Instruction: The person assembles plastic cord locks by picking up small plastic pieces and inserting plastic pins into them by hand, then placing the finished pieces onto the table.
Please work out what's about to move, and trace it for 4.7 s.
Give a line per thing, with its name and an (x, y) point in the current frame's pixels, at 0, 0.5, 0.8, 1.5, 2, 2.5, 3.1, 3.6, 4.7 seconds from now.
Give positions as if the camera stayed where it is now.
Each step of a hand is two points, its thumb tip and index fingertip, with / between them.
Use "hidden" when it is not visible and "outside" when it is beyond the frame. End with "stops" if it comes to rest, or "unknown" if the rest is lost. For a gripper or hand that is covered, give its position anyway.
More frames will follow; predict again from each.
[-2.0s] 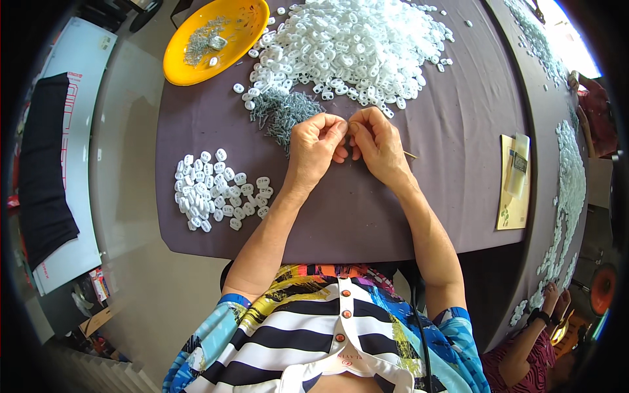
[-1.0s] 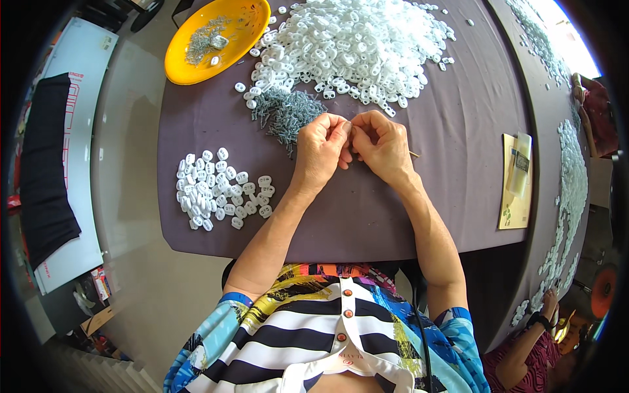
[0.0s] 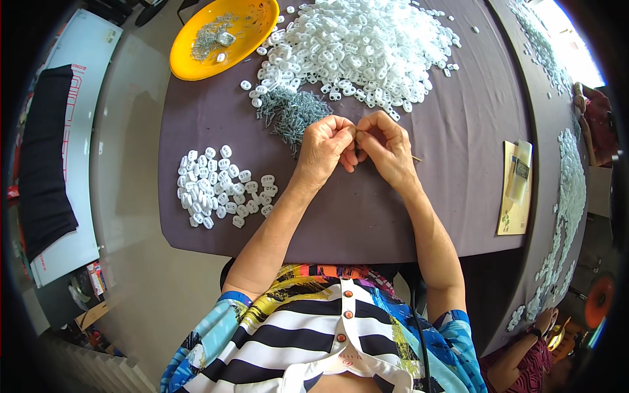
right hand: (363, 133)/(363, 134) (362, 127)/(356, 122) (367, 127)/(362, 126) (361, 126)/(358, 126) stops

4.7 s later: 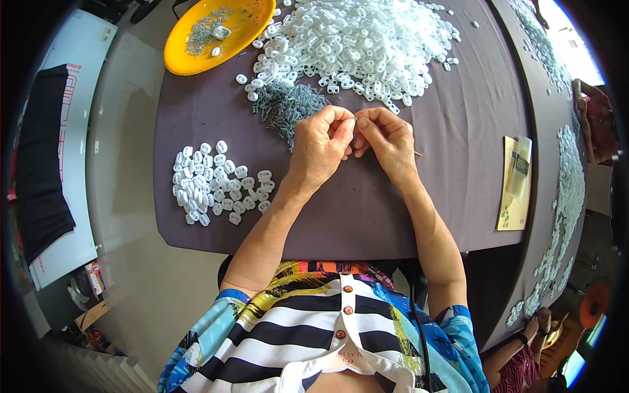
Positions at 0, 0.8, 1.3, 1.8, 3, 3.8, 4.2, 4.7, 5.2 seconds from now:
left hand: (354, 121)/(353, 124) (350, 122)/(352, 128) (338, 132)/(335, 134) (319, 87)/(315, 86) (353, 113)/(353, 109) (355, 115)/(355, 111) stops

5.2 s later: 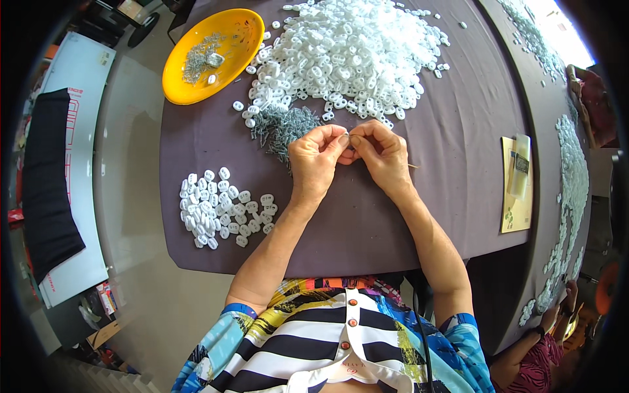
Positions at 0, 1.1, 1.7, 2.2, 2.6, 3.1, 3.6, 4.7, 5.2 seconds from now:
small white plastic cord lock insert: (347, 137) (331, 118) (345, 129) (343, 131) (343, 128) (344, 130) stops
white oval cord lock shell: hidden (339, 93) (356, 125) (348, 129) (358, 127) (352, 128) (352, 128) (358, 129) (358, 123)
left hand: (346, 134)/(348, 133) (330, 120)/(330, 118) (340, 125)/(338, 123) (342, 131)/(342, 126) (334, 125)/(333, 123) (337, 128)/(339, 125) stops
right hand: (355, 137)/(354, 138) (344, 95)/(343, 86) (364, 124)/(356, 113) (354, 132)/(348, 121) (360, 127)/(353, 114) (361, 127)/(353, 118) (358, 129)/(352, 121) (366, 122)/(352, 118) (361, 128)/(356, 114)

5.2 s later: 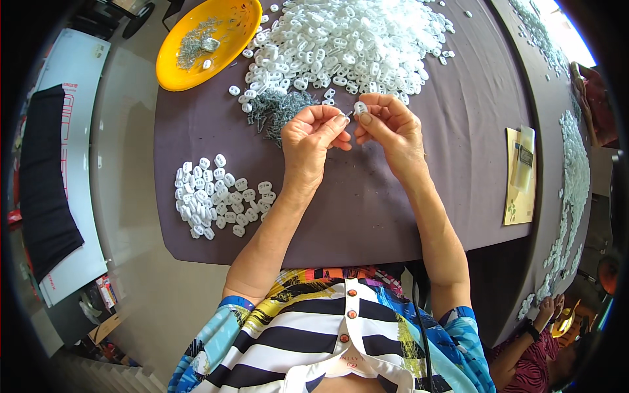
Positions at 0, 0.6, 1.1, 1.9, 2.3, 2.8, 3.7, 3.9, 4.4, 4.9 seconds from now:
white oval cord lock shell: (360, 108) (357, 109) (356, 111) (352, 114) (352, 115) (350, 114) (348, 120) stops
right hand: (364, 113)/(358, 99) (363, 114)/(360, 102) (362, 116)/(358, 102) (359, 118)/(354, 106) (360, 117)/(355, 107) (354, 121)/(348, 108) (346, 132)/(344, 108) stops

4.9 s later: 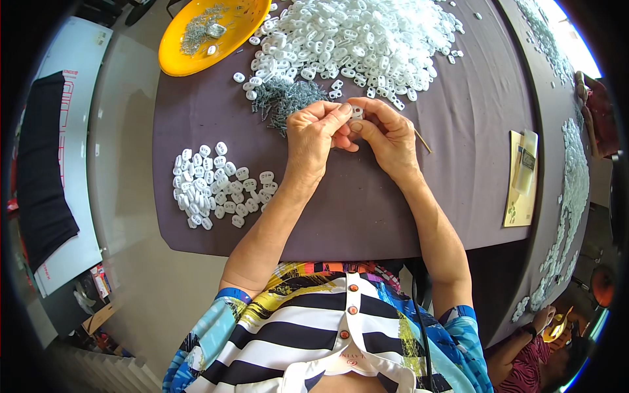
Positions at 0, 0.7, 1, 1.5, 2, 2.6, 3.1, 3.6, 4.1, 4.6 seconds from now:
small grey pin: hidden hidden hidden hidden hidden hidden hidden hidden (341, 121) (356, 116)
left hand: (347, 105)/(351, 115) (347, 105)/(350, 115) (346, 105)/(351, 115) (346, 108)/(351, 115) (346, 107)/(352, 115) (252, 158)/(248, 164) (265, 150)/(259, 153) (306, 126)/(300, 128) (335, 96)/(331, 90) (327, 99)/(325, 98)
right hand: (355, 125)/(350, 103) (356, 123)/(352, 104) (356, 122)/(352, 105) (356, 122)/(353, 107) (355, 120)/(352, 104) (382, 103)/(380, 97) (346, 98)/(342, 93) (348, 117)/(348, 116) (362, 129)/(355, 123) (365, 122)/(362, 110)

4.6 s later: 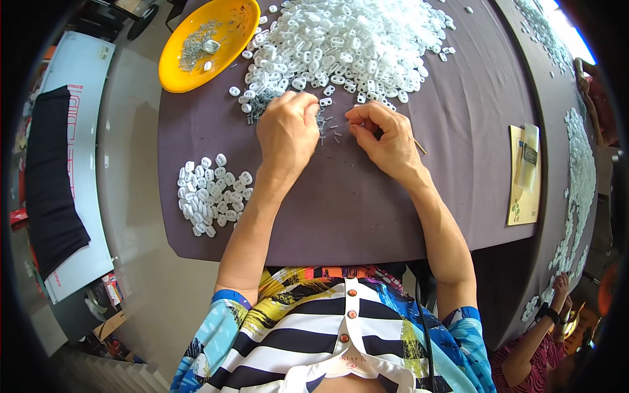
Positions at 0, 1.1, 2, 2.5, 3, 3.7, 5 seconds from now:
small grey pin: (348, 122) hidden hidden hidden (359, 114) (358, 115) (353, 114)
left hand: (318, 107)/(317, 106) (360, 119)/(358, 125) (348, 114)/(352, 112) stops
right hand: (357, 127)/(353, 115) (370, 117)/(366, 116) (363, 116)/(361, 109) (355, 123)/(355, 122) (367, 112)/(361, 110) (364, 118)/(361, 107) (361, 117)/(356, 110)

